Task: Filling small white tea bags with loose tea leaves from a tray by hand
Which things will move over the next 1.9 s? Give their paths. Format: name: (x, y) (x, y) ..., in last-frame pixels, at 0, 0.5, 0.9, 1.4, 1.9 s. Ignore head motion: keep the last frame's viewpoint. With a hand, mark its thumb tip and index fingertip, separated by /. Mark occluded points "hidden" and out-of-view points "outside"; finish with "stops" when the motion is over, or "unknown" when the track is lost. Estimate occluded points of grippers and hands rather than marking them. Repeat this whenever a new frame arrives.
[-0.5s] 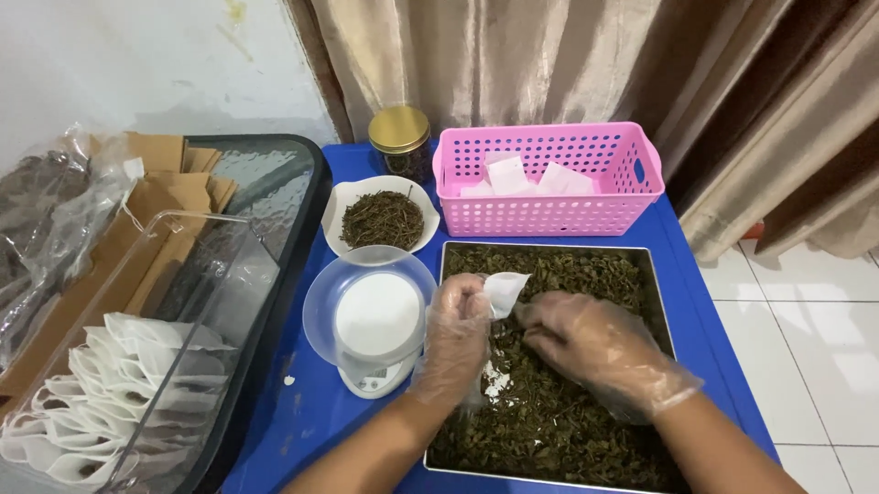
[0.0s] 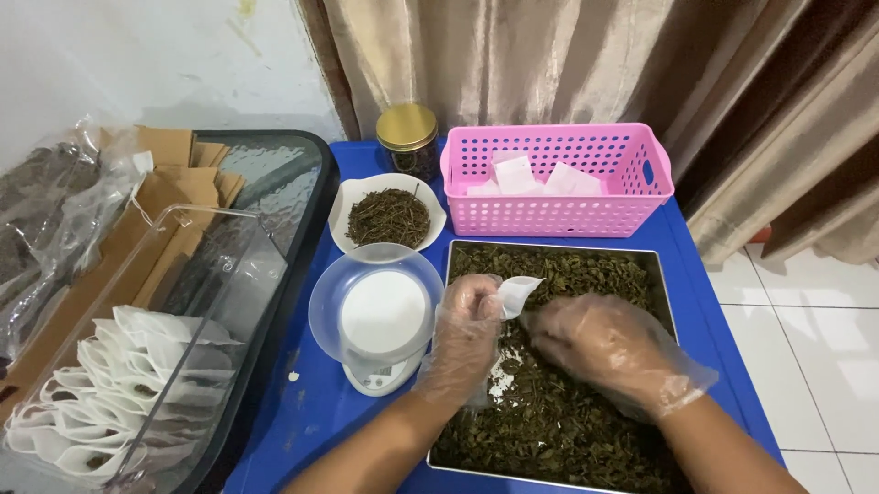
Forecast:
small white tea bag: (515, 295) (534, 314) stops
left hand: (490, 295)/(493, 296) (510, 309)/(516, 318) stops
right hand: (532, 339)/(538, 340) (558, 299)/(550, 296) (557, 299)/(544, 302) (551, 311)/(542, 310) (546, 332)/(530, 319)

